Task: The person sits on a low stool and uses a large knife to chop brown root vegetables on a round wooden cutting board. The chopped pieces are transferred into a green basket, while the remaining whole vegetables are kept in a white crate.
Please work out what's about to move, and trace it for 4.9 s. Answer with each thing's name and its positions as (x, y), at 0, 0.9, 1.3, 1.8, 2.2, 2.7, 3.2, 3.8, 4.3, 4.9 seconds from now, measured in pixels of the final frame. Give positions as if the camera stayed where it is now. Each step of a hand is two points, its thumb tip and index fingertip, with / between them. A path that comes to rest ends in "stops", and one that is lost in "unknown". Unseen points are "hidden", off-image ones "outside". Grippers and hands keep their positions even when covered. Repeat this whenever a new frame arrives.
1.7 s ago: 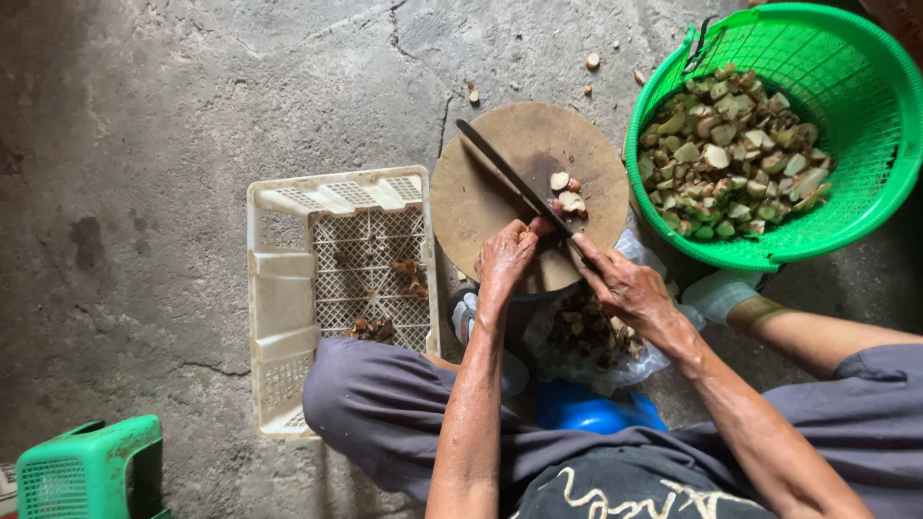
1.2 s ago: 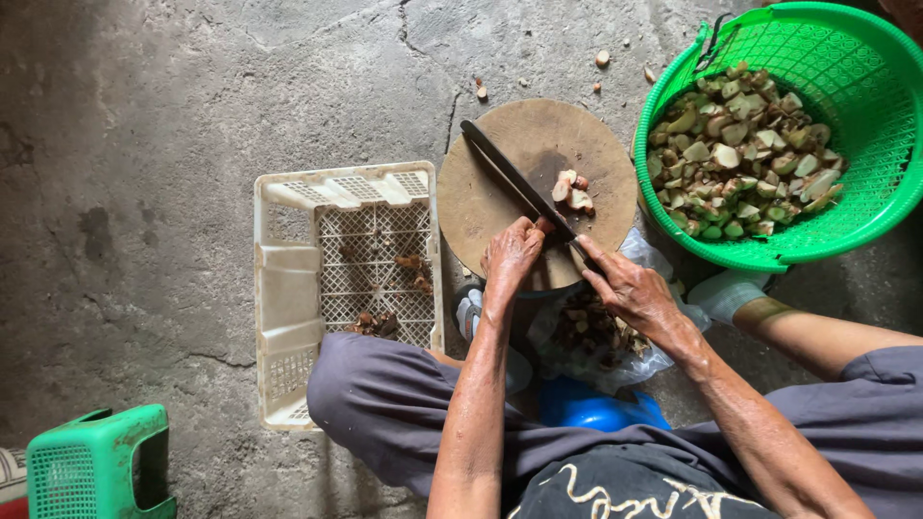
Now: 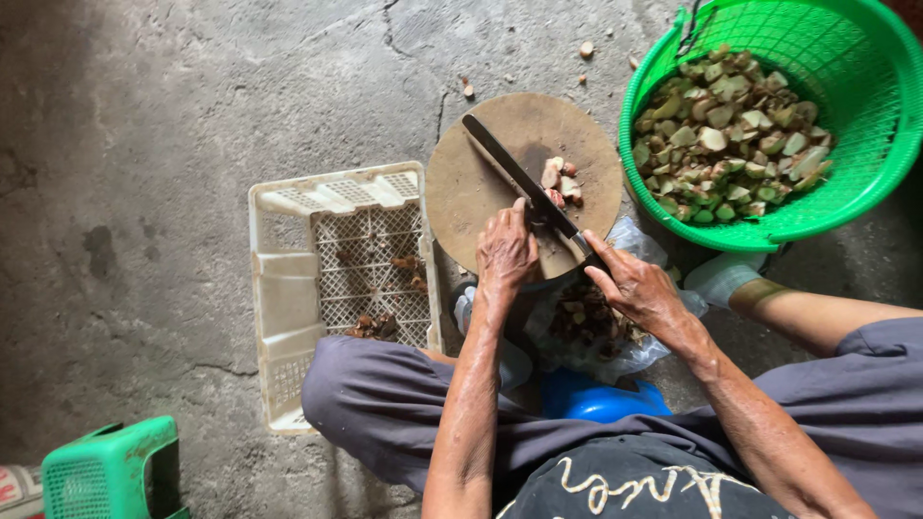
large dark knife: (531, 187) (502, 177) (499, 189) (489, 188) (500, 204) (685, 158) (523, 193) (542, 175) (541, 169) (535, 198)
reddish-brown root piece: (529, 219) (523, 227) (522, 230) (520, 231) (506, 228) hidden hidden hidden hidden hidden
brown root with tapered tip: hidden hidden hidden hidden hidden hidden (342, 380) (373, 350) (320, 349) (518, 255)
left hand: (526, 236)/(515, 202) (518, 242)/(513, 231) (518, 241)/(510, 231) (515, 240)/(509, 230) (492, 230)/(490, 224) (309, 280)/(313, 275) (268, 356)/(270, 351) (380, 357)/(371, 364) (314, 354)/(310, 341) (515, 266)/(508, 249)
right hand: (588, 273)/(587, 230) (579, 280)/(575, 235) (577, 283)/(569, 242) (571, 285)/(561, 246) (573, 301)/(566, 257) (697, 271)/(717, 227) (588, 271)/(584, 231) (598, 266)/(601, 235) (597, 256)/(599, 230) (582, 289)/(590, 249)

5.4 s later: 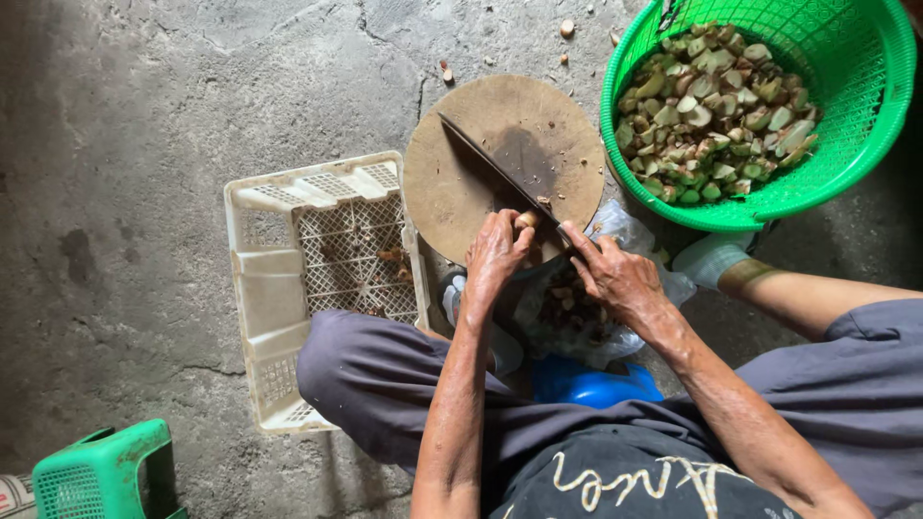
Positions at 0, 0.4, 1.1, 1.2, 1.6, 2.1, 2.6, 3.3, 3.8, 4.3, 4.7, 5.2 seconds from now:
large dark knife: (509, 180) (568, 144) (527, 151) (508, 128) (509, 169) (502, 174) (492, 169) (495, 193) (510, 200) (602, 151) (539, 164) (564, 150)
brown root with tapered tip: (526, 221) (524, 182) (534, 206) (528, 205) (524, 213) (522, 214) (520, 216) (537, 202) (537, 202) hidden hidden hidden
left hand: (530, 235)/(518, 221) (529, 192)/(518, 179) (531, 211)/(520, 185) (525, 216)/(500, 191) (525, 231)/(511, 225) (525, 233)/(510, 225) (525, 230)/(509, 226) (524, 237)/(512, 225) (408, 225)/(409, 219) (234, 315)/(236, 311) (290, 351)/(294, 351) (361, 352)/(344, 358)
right hand: (574, 267)/(565, 226) (631, 267)/(646, 212) (595, 265)/(599, 215) (585, 254)/(590, 206) (574, 262)/(572, 218) (572, 266)/(566, 222) (571, 264)/(562, 221) (564, 273)/(552, 232) (568, 291)/(568, 248) (658, 266)/(672, 218) (599, 250)/(606, 214) (621, 252)/(628, 213)

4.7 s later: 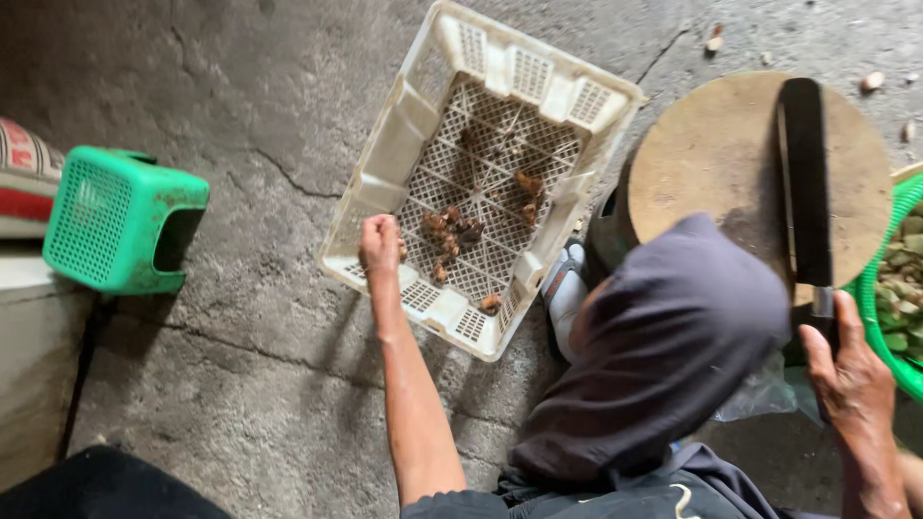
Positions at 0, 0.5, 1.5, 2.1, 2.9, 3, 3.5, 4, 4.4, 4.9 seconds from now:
large dark knife: (809, 202) (813, 196) (811, 192) (804, 224) (787, 214) (801, 192) (804, 183) (772, 181) (768, 241) (866, 239)
branched light brown root: (399, 249) (402, 238) (433, 184) (730, 245) (712, 262) (708, 256) (709, 258) (700, 261) (693, 259) (756, 276)
left hand: (389, 219)/(390, 219) (431, 253)/(410, 247) (427, 197)/(440, 199) (705, 250)/(707, 274) (692, 267)/(658, 287) (687, 263)/(646, 286) (685, 272)/(653, 278) (676, 282)/(655, 281) (671, 274)/(645, 277) (729, 282)/(701, 272)
right hand: (807, 330)/(848, 302) (799, 337)/(840, 305) (798, 334)/(823, 313) (773, 345)/(817, 311) (764, 351)/(808, 311) (766, 352)/(815, 314) (766, 354)/(812, 314) (746, 345)/(785, 304) (760, 368)/(793, 328) (818, 392)/(879, 359)

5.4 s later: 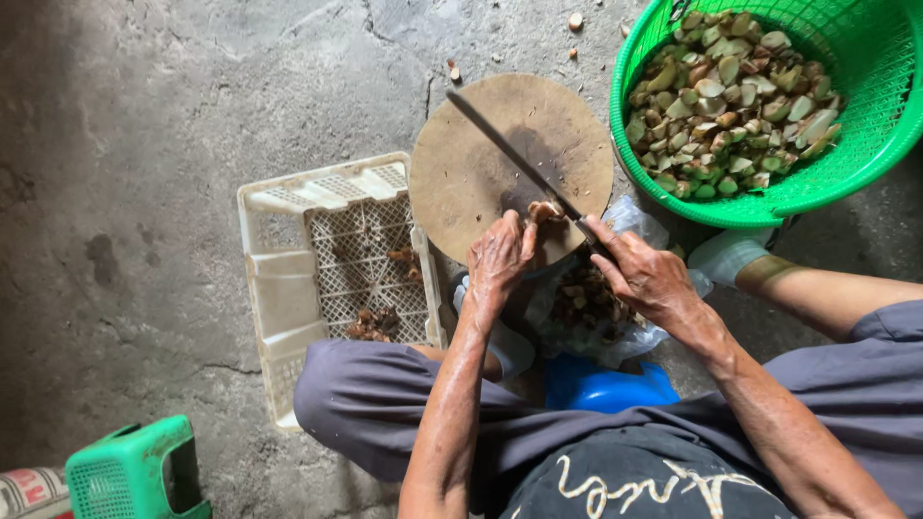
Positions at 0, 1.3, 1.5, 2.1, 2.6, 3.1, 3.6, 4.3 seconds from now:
large dark knife: (522, 164) (502, 185) (502, 179) (497, 168) (503, 180) (696, 120) (682, 105) (535, 155)
branched light brown root: (542, 212) (534, 233) (537, 224) (532, 216) (528, 228) (531, 221) (622, 145) hidden
left hand: (534, 223)/(517, 228) (539, 244)/(520, 239) (538, 237)/(525, 231) (524, 234)/(516, 223) (531, 234)/(519, 226) (521, 230)/(538, 227) (614, 161)/(609, 154) (241, 397)/(248, 394)
right hand: (594, 257)/(589, 210) (581, 276)/(571, 233) (581, 268)/(574, 223) (583, 269)/(575, 225) (571, 274)/(565, 231) (710, 246)/(738, 200) (705, 253)/(737, 199) (608, 243)/(609, 211)

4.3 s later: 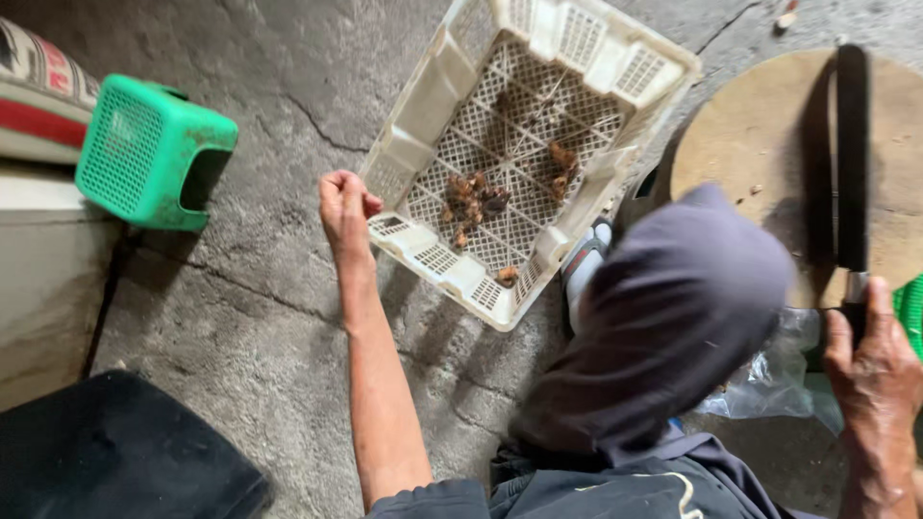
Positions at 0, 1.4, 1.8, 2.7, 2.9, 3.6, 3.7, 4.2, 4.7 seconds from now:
large dark knife: (854, 176) (854, 175) (856, 189) (868, 153) (783, 199) outside outside (835, 202) (888, 159)
large knobby dark brown root: (466, 202) (600, 126) (783, 257) (779, 271) (768, 273) outside (909, 314) (810, 265) (796, 257)
left hand: (354, 172)/(359, 174) (576, 171)/(594, 148) (720, 258)/(736, 251) (735, 255)/(745, 256) (727, 258)/(746, 256) (884, 272)/(894, 256) (851, 319)/(873, 298) (770, 261)/(788, 230) (756, 250)/(741, 237)
right hand: (830, 318)/(873, 294) (812, 311)/(862, 283) (796, 322)/(851, 290) (810, 347)/(882, 317) (766, 328)/(808, 288) outside outside (797, 344)/(851, 308) (821, 351)/(890, 318)

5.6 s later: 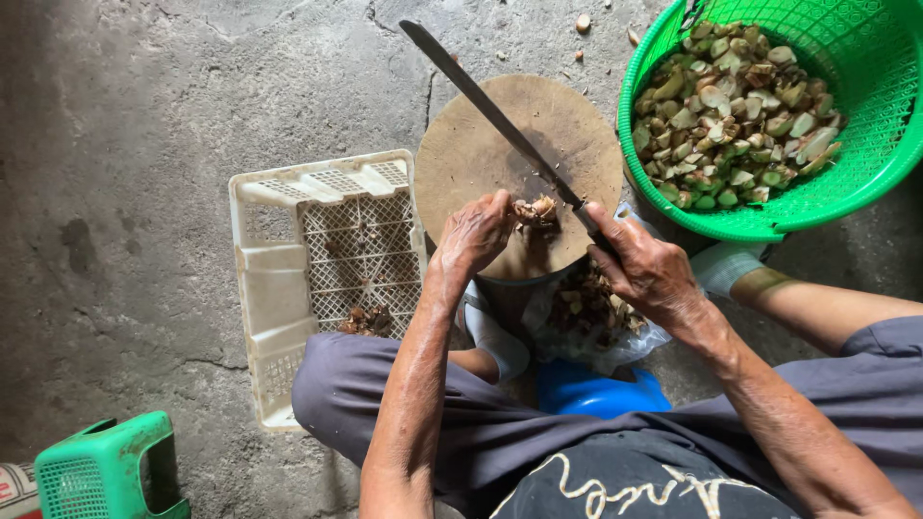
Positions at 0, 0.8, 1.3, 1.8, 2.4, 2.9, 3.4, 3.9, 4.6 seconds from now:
large dark knife: (503, 127) (519, 182) (515, 190) (650, 121) (505, 154) (519, 169) (667, 119) (554, 160) (644, 170)
large knobby dark brown root: (535, 215) (530, 224) (525, 232) (522, 216) (525, 210) (520, 219) (509, 201) (503, 198) (522, 217)
left hand: (512, 213)/(500, 210) (501, 223)/(505, 215) (505, 233)/(501, 226) (506, 232)/(502, 208) (510, 218)/(503, 197) (498, 222)/(499, 210) (507, 211)/(487, 209) (469, 207)/(478, 192) (498, 234)/(502, 195)
right hand: (595, 257)/(595, 211) (592, 265)/(586, 221) (592, 270)/(582, 228) (679, 243)/(699, 195) (593, 266)/(591, 217) (591, 263)/(587, 217) (696, 245)/(720, 196) (616, 256)/(618, 212) (686, 286)/(700, 237)

